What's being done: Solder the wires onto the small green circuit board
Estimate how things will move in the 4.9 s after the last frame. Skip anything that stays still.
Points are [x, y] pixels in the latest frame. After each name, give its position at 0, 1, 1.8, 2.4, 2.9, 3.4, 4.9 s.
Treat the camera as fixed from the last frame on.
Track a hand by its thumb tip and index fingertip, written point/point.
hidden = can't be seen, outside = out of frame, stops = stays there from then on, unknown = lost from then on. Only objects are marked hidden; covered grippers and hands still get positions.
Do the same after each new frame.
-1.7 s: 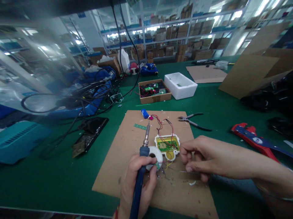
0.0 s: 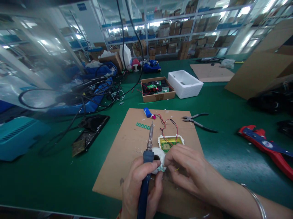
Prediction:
right hand: [174, 166]/[168, 169] [172, 164]/[168, 168] [167, 164]/[166, 168] [168, 168]/[162, 173] [169, 176]/[162, 182] [168, 164]/[168, 171] [172, 162]/[169, 168]

